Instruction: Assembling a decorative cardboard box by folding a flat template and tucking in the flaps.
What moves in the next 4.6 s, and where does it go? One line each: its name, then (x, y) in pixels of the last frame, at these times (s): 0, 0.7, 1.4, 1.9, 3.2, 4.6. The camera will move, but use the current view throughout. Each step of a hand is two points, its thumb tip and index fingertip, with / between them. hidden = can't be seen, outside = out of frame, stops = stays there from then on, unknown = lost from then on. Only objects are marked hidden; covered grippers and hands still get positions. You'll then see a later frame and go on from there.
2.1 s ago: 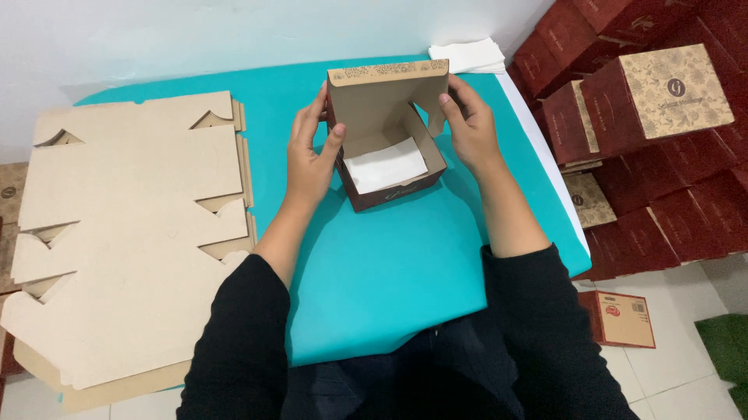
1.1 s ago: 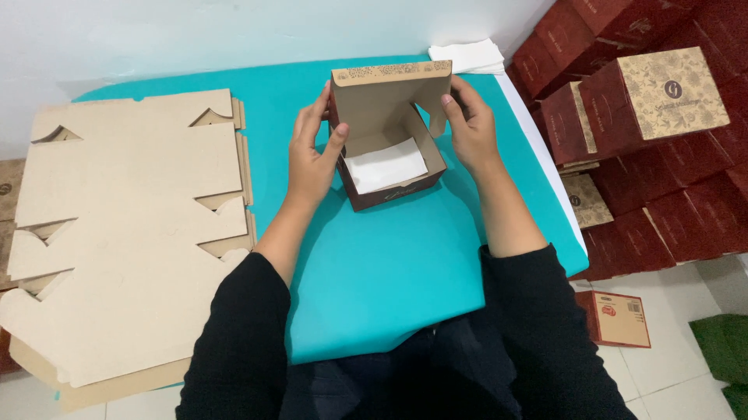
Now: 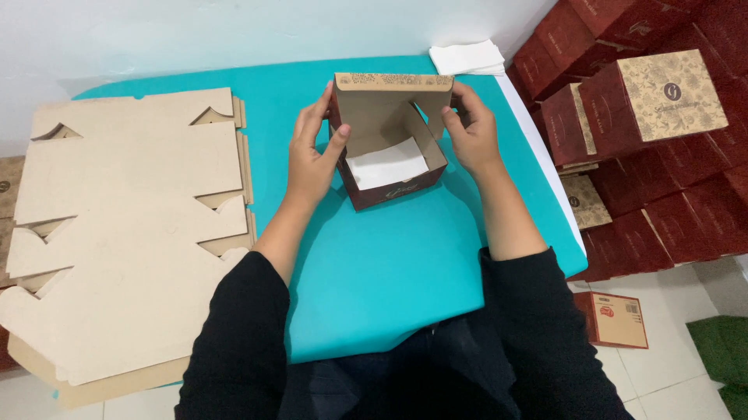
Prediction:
left hand: (352, 125)/(332, 84) (349, 130)/(330, 88) (341, 134)/(332, 89) (336, 128)/(334, 100) (328, 120)/(323, 93) (315, 115)/(329, 105)
right hand: (446, 107)/(439, 86) (440, 127)/(435, 98) (433, 128)/(436, 93) (435, 137)/(434, 100) (436, 148)/(429, 110) (435, 152)/(428, 119)

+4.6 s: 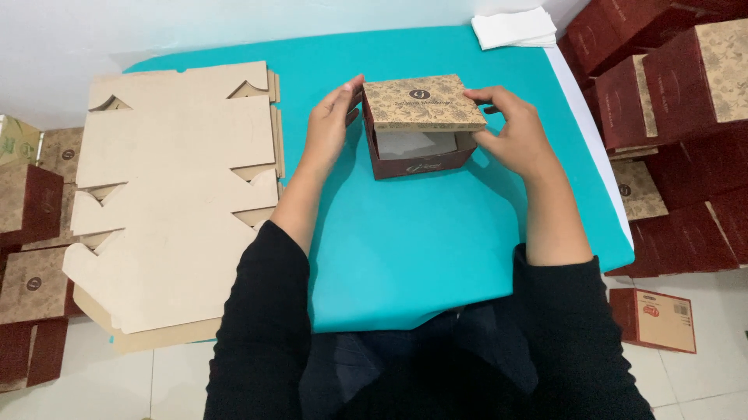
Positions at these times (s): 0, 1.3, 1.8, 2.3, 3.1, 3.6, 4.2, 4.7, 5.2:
maroon cardboard box with floral tan lid: (420, 125) (418, 120) (418, 119) (402, 114) (402, 117) (406, 113) (406, 114) (408, 110) (413, 113)
left hand: (347, 89)/(363, 78) (380, 107)/(382, 82) (381, 106)/(378, 77) (350, 101)/(359, 68) (353, 102)/(361, 66) (357, 99)/(363, 64) (360, 93)/(361, 66) (355, 91)/(356, 64) (371, 143)/(374, 122)
right hand: (472, 130)/(467, 93) (468, 143)/(466, 97) (469, 137)/(466, 98) (476, 126)/(460, 103) (463, 132)/(453, 111) (456, 141)/(443, 112) (460, 138)/(443, 110) (464, 133)/(449, 104) (466, 133)/(456, 102)

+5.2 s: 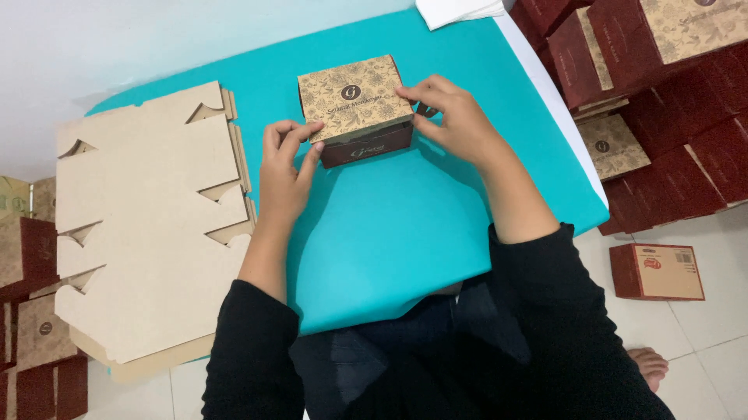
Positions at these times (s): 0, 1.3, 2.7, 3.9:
maroon cardboard box with floral tan lid: (356, 108) (357, 106) (335, 114) (338, 110)
left hand: (320, 145)/(319, 125) (319, 145)/(322, 130) (357, 158)/(360, 129) (352, 159)/(352, 119)
right hand: (413, 119)/(396, 90) (408, 115)/(403, 100) (385, 122)/(378, 96) (358, 158)/(351, 132)

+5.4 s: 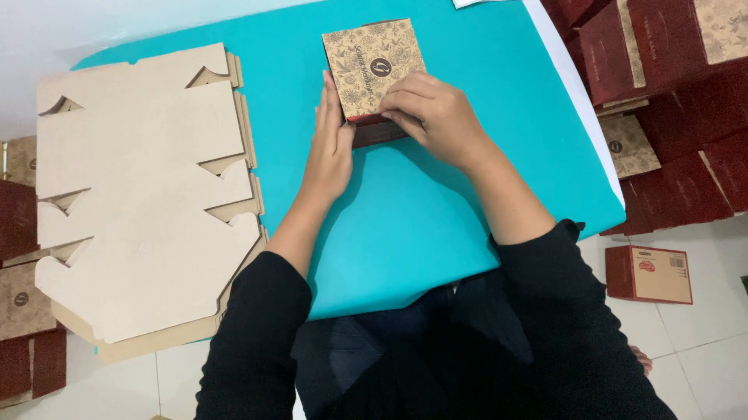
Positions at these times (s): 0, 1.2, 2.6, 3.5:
maroon cardboard box with floral tan lid: (375, 81) (373, 79) (374, 68) (720, 105)
left hand: (344, 125)/(330, 75) (365, 130)/(373, 99) (339, 104)/(321, 75) (436, 150)/(425, 107)
right hand: (387, 114)/(384, 108) (394, 136)/(384, 112) (427, 88)/(425, 57) (730, 181)/(720, 151)

